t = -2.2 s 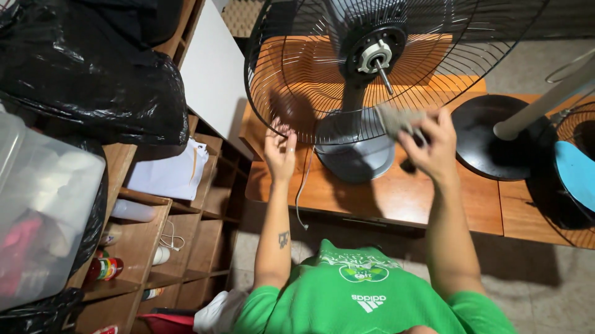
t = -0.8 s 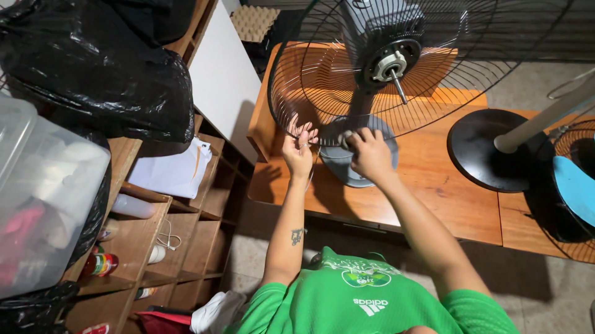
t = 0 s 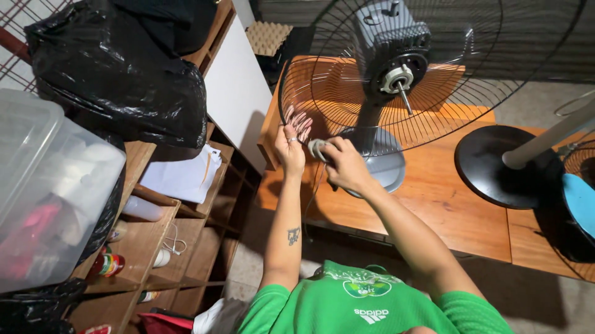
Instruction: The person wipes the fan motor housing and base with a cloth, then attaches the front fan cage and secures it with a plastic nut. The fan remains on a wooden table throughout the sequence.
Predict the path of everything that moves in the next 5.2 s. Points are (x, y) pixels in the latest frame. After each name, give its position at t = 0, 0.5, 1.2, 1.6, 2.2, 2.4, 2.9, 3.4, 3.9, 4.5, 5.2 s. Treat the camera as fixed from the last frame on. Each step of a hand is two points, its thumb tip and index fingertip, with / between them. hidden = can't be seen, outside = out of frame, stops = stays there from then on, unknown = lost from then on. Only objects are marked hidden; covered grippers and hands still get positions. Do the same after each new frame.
gray cleaning cloth: (319, 150) (308, 134) (306, 104) (329, 106) outside outside (531, 59) (415, 141) (358, 160) (398, 126) (398, 150)
left hand: (288, 125)/(295, 113) (290, 127)/(297, 117) (283, 117)/(290, 113) (288, 111)/(282, 97) (287, 101)/(286, 92) (289, 100)/(288, 98) (288, 101)/(291, 100) (288, 100)/(290, 97) (291, 101)/(294, 97) (325, 139)/(321, 125) (323, 142)/(325, 133)
right hand: (331, 166)/(322, 149) (313, 154)/(307, 133) (301, 125)/(305, 102) (340, 131)/(330, 107) outside outside (520, 64)/(535, 56) (415, 134)/(421, 134) (365, 149)/(361, 150) (392, 137)/(400, 125) (394, 163)/(397, 147)

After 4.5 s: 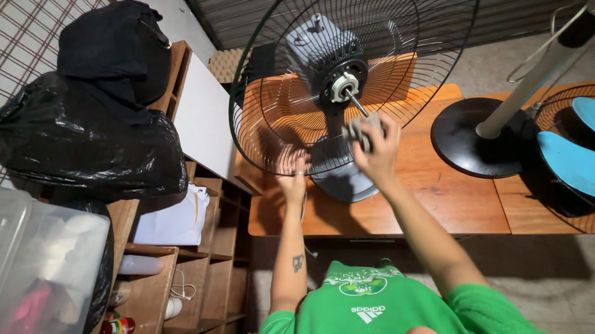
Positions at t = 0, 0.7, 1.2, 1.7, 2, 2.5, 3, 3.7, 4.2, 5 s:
gray cleaning cloth: (361, 131) (371, 152) (373, 85) (398, 182) (374, 139) (333, 236) (353, 212) (313, 155) (412, 183) (336, 190)
gray power cord: (303, 212) (303, 212) (303, 212) (303, 212) (300, 200) (297, 201) (309, 197) (296, 179) (298, 189) (309, 188)
left hand: (299, 159)/(292, 146) (299, 161)/(299, 151) (298, 162)/(299, 152) (313, 192)/(292, 173) (301, 216)/(301, 215) (301, 198)/(304, 196) (324, 163)/(319, 154) (309, 154)/(306, 153) (308, 163)/(306, 158) (317, 159)/(318, 158)
right hand: (358, 143)/(362, 130) (370, 164)/(369, 149) (378, 101)/(372, 88) (398, 177)/(391, 170) (373, 139)/(371, 131) (342, 236)/(330, 231) (359, 215)/(354, 206) (305, 165)/(296, 156) (403, 188)/(403, 177) (344, 202)/(335, 190)

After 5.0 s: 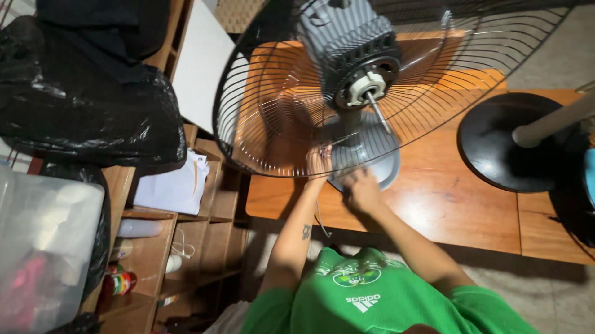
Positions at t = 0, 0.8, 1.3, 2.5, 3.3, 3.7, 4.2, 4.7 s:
gray cleaning cloth: (346, 181) (372, 183) (436, 132) (443, 202) (351, 223) (520, 281) outside (499, 320)
gray fan with black wire cage: (363, 96) (337, 89) (297, 90) (310, 81) (325, 79) (323, 73) stops
gray power cord: (317, 197) (329, 193) (312, 191) (313, 187) (319, 187) (345, 191) (367, 194) (365, 205)
left hand: (329, 145)/(330, 142) (328, 143)/(328, 139) (307, 151)/(306, 149) (308, 164)/(312, 154) (319, 171)/(321, 157) (347, 167)/(352, 158) (360, 164)/(365, 157) (350, 166)/(357, 164)
right hand: (352, 196)/(344, 181) (370, 184)/(370, 176) (433, 142)/(429, 130) (426, 218)/(437, 204) (370, 240)/(355, 230) (525, 277)/(529, 267) outside/(577, 326) (560, 301)/(546, 293)

